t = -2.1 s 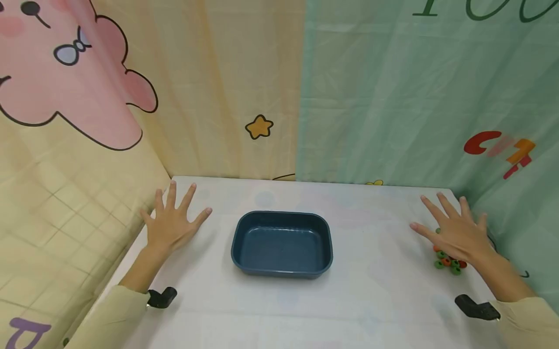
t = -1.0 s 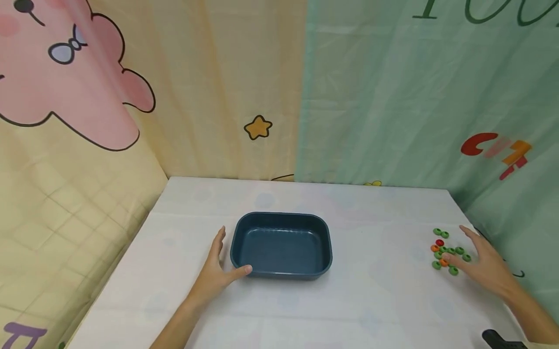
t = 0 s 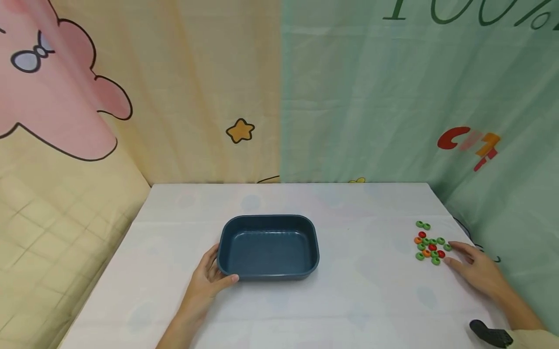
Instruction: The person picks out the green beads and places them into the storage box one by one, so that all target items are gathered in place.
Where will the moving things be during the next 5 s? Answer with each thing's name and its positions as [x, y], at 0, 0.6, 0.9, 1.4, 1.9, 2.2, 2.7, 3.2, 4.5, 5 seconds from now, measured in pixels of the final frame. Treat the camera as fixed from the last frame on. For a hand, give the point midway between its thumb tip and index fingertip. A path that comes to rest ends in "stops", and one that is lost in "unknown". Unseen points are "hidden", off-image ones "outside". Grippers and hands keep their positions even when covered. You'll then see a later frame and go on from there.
green bead: [447, 247] [449, 248] [452, 247] [425, 231] [390, 221] [374, 220] [353, 217] [328, 214] [267, 210] [243, 215]
right hand: [449, 250] [452, 250] [454, 248] [424, 236] [389, 224] [374, 221] [353, 219] [327, 218] [268, 214] [246, 216]

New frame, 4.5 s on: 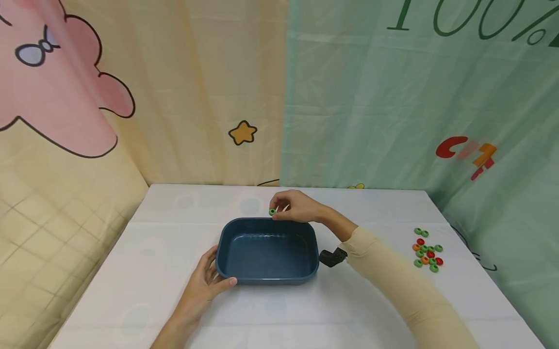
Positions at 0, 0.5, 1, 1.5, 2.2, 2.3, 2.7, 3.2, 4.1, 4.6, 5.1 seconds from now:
green bead: [273, 211] [249, 216] [243, 253] stops
right hand: [270, 217] [247, 218] [251, 218] [262, 219] [287, 219] [289, 219] [303, 220] [322, 218] [366, 215] [399, 218] [435, 230]

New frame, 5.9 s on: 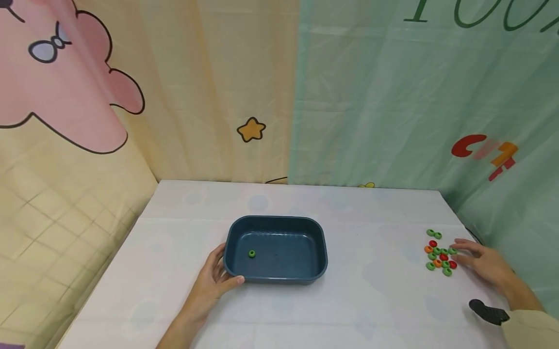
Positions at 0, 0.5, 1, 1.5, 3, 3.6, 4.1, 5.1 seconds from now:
green bead: [452, 251] [453, 249] [451, 232] [423, 224] [324, 210] [289, 215] [264, 218] [279, 237]
right hand: [453, 250] [453, 250] [450, 235] [421, 229] [321, 215] [287, 220] [261, 223] [279, 223]

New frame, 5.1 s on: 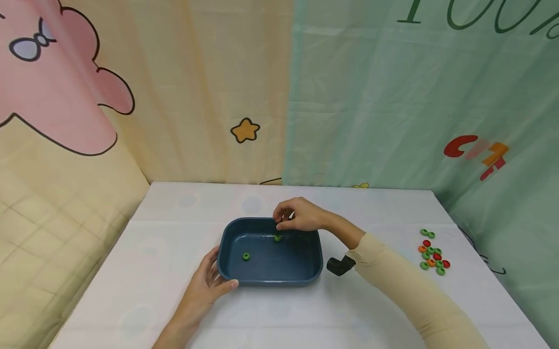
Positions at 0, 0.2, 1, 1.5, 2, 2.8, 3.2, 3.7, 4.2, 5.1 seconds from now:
green bead: [431, 235] [431, 235] [431, 235] [431, 235] [431, 235] [431, 235] [431, 235] [431, 235] [433, 237] [424, 223]
right hand: [274, 225] [281, 226] [311, 226] [329, 226] [353, 224] [401, 223] [423, 227] [435, 237] [433, 237] [420, 226]

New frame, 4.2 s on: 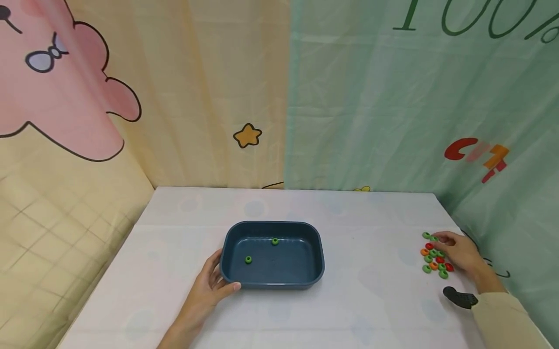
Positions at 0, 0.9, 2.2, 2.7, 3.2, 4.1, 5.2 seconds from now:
green bead: [433, 238] [424, 225] [386, 217] [371, 217] [355, 217] [320, 218] [261, 209]
right hand: [435, 240] [421, 229] [382, 220] [368, 222] [352, 222] [317, 225] [261, 220]

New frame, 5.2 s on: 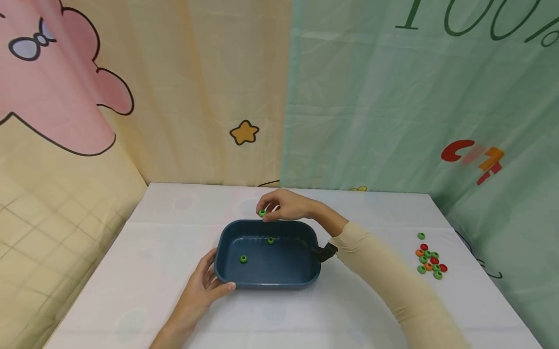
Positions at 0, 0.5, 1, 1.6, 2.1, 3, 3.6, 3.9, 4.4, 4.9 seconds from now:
green bead: [262, 212] [247, 219] [232, 272] stops
right hand: [258, 219] [242, 225] [250, 219] [277, 218] [298, 219] [345, 217] [363, 218] [374, 216] [396, 219] [415, 228]

